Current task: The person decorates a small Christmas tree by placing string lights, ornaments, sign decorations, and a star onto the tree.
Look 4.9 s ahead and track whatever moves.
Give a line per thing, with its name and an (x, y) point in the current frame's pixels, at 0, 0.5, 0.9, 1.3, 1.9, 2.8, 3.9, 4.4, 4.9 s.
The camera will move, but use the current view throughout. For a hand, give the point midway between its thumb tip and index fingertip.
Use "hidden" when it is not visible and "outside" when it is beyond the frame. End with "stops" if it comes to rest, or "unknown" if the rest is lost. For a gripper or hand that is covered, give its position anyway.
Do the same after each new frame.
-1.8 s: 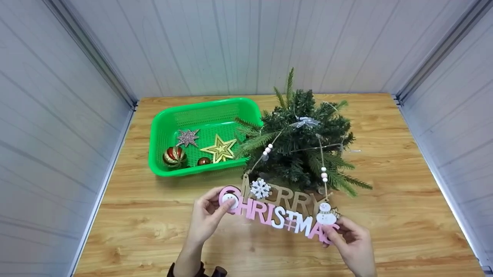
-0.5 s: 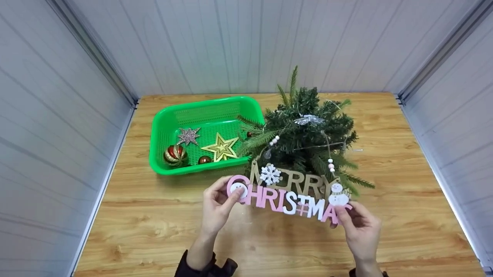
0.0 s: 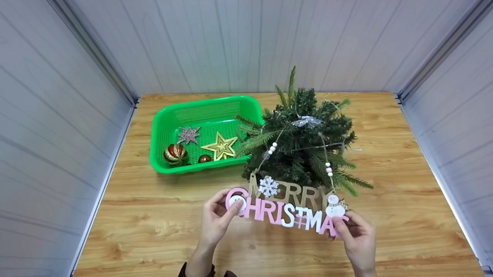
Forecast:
Merry Christmas sign: (290, 208) (279, 214) (287, 205) (288, 204) (274, 213) (263, 192) (259, 200) stops
left hand: (237, 196) (226, 194) (236, 193) (238, 186) (222, 173) (228, 158) (183, 161) (179, 149) (176, 146)
right hand: (330, 217) (313, 229) (322, 215) (325, 215) (307, 233) (298, 221) (344, 194) (339, 199) (337, 200)

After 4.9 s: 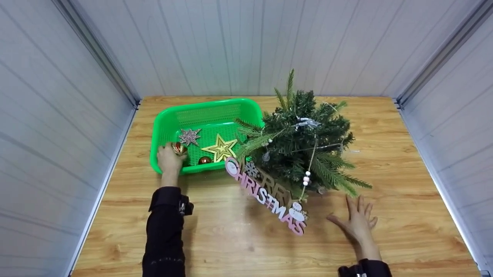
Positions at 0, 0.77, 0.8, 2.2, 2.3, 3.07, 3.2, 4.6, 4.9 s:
red and gold striped bauble: (177, 150) (204, 155) (210, 158) (333, 251) (344, 249) (333, 185) (332, 177) (328, 168) (324, 172)
left hand: (176, 147) (194, 155) (198, 159) (315, 244) (322, 243) (341, 155) (337, 152) (303, 145) (294, 150)
right hand: (337, 203) (387, 190) (390, 191) (372, 220) (364, 216) (337, 152) (335, 145) (319, 135) (332, 141)

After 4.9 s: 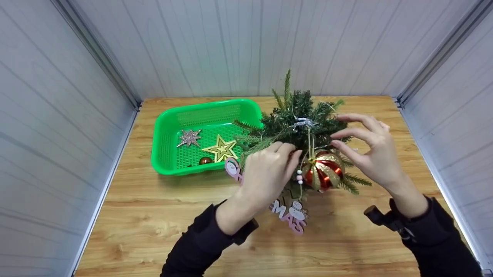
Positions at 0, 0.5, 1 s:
left hand: (294, 150) (253, 159) unknown
right hand: (331, 139) (354, 128) unknown

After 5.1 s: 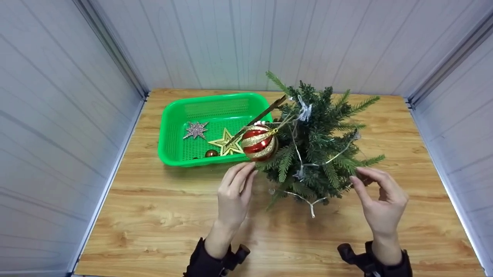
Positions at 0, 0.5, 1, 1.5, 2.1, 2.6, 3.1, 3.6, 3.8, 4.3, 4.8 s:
green plastic basket: (215, 129) (215, 129) (215, 129) (203, 144) (198, 166) stops
green glitter bauble: hidden hidden hidden hidden (244, 166) (244, 166) (233, 162) (221, 158) (210, 154) (252, 183) (279, 193)
left hand: (252, 166) (202, 150) (207, 159) (198, 175) (198, 199) (240, 164) (245, 163) (220, 154) (213, 151) (249, 179) (276, 190)
right hand: (353, 172) (373, 182) (349, 197) (346, 200) unknown

